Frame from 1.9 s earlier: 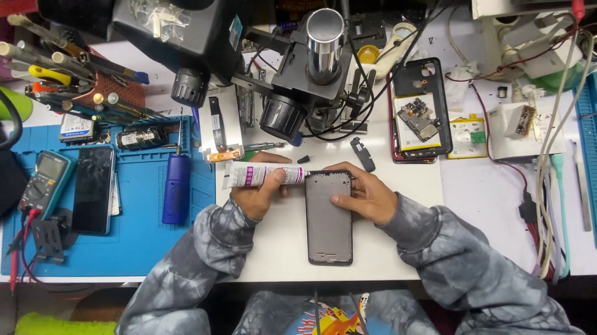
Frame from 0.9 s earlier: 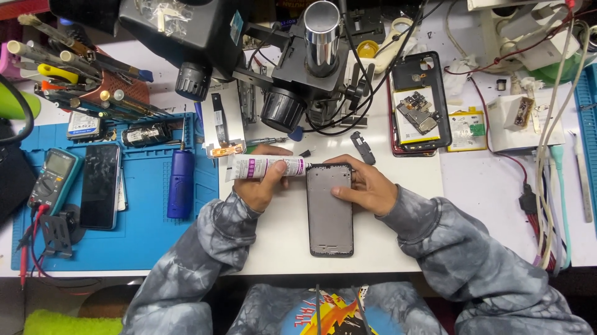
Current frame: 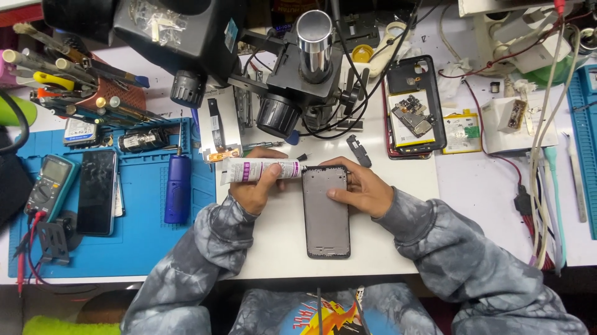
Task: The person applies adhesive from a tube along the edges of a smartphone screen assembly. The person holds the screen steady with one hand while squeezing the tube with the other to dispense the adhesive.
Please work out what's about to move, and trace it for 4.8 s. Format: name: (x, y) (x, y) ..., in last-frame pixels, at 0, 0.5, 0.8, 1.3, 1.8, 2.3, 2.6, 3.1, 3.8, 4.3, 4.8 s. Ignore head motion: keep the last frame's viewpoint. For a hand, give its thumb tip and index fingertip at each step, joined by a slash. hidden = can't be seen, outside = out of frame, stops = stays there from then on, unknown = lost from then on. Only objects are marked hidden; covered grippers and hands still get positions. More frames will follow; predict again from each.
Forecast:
white and purple adhesive tube: (261, 170) (261, 168) (255, 162) (259, 157) (261, 160) stops

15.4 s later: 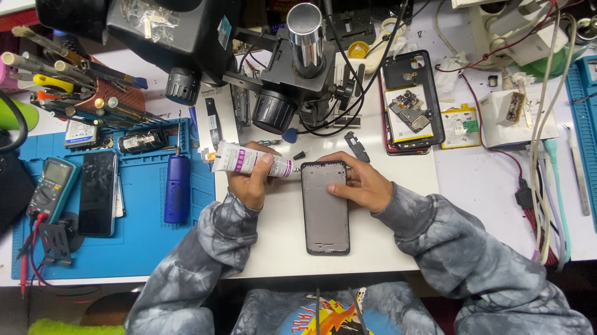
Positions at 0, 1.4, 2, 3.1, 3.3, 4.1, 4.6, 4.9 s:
white and purple adhesive tube: (254, 161) (234, 151) (253, 158) (264, 160) stops
grey smartphone screen assembly with black rim: (326, 207) (325, 210) (329, 194) stops
left hand: (267, 155)/(275, 159) (240, 144)/(257, 145) (267, 156)/(276, 155) (279, 160)/(281, 158) stops
right hand: (329, 188)/(318, 161) (328, 198)/(317, 161) (333, 182)/(332, 158) (331, 173)/(331, 161) stops

